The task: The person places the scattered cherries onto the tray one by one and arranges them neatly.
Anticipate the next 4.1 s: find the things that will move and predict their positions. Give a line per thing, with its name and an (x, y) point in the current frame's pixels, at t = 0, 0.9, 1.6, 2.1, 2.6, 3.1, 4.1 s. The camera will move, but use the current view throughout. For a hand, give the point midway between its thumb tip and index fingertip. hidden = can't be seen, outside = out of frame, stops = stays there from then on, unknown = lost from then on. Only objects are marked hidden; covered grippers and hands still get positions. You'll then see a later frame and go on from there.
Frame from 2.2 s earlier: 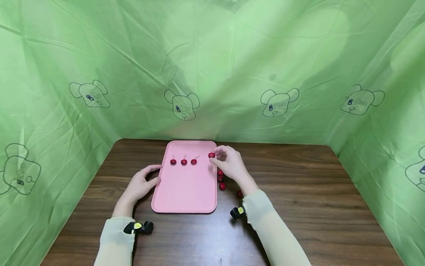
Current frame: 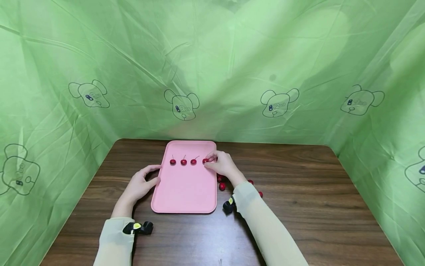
right hand: (204, 162) (207, 158) (231, 161) (249, 170) (263, 181) (260, 193) (259, 196)

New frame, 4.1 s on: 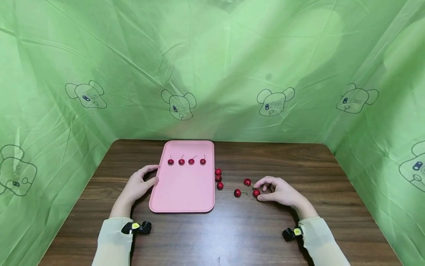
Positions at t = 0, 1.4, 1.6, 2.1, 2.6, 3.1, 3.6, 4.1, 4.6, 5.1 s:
red cherry: (256, 193) (256, 190) (257, 188) (260, 180) (259, 167) (238, 154) (209, 149) (180, 153) (168, 164) (167, 173)
right hand: (257, 194) (257, 193) (258, 191) (261, 183) (259, 169) (237, 155) (208, 150) (178, 154) (165, 166) (164, 175)

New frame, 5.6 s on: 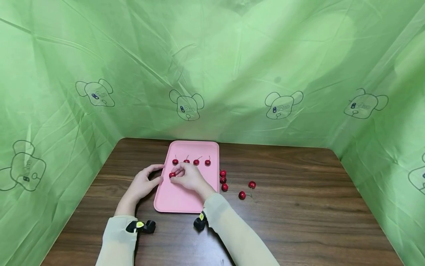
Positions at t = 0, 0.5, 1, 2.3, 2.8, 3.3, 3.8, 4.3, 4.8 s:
right hand: (169, 177) (170, 177) (179, 172) (250, 171) (254, 179) (252, 183) (251, 185) stops

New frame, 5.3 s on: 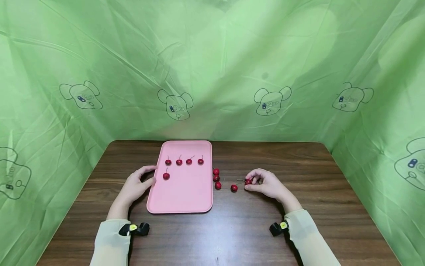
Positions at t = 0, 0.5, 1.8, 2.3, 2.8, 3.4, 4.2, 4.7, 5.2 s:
red cherry: (248, 182) (247, 182) (244, 175) (241, 174) (222, 165) (196, 160) (179, 172) stops
right hand: (246, 185) (247, 184) (244, 178) (240, 176) (221, 168) (194, 162) (176, 174) stops

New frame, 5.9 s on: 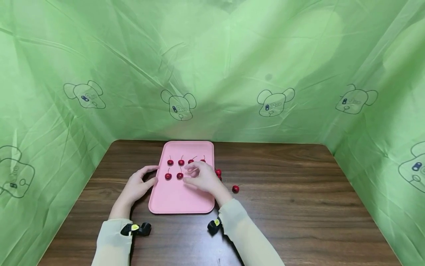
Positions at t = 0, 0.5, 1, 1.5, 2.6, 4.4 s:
right hand: (183, 175) (206, 177) (233, 181) (237, 187) stops

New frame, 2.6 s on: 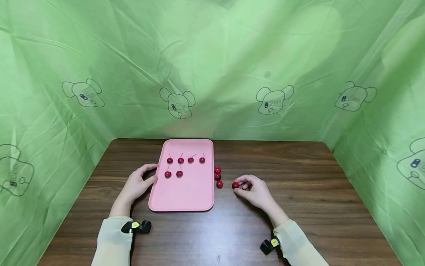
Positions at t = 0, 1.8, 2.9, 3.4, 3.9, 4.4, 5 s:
red cherry: (236, 185) (236, 185) (234, 175) (218, 161) (204, 159) (193, 164) (189, 170)
right hand: (234, 188) (235, 188) (232, 178) (215, 163) (202, 160) (191, 167) (186, 172)

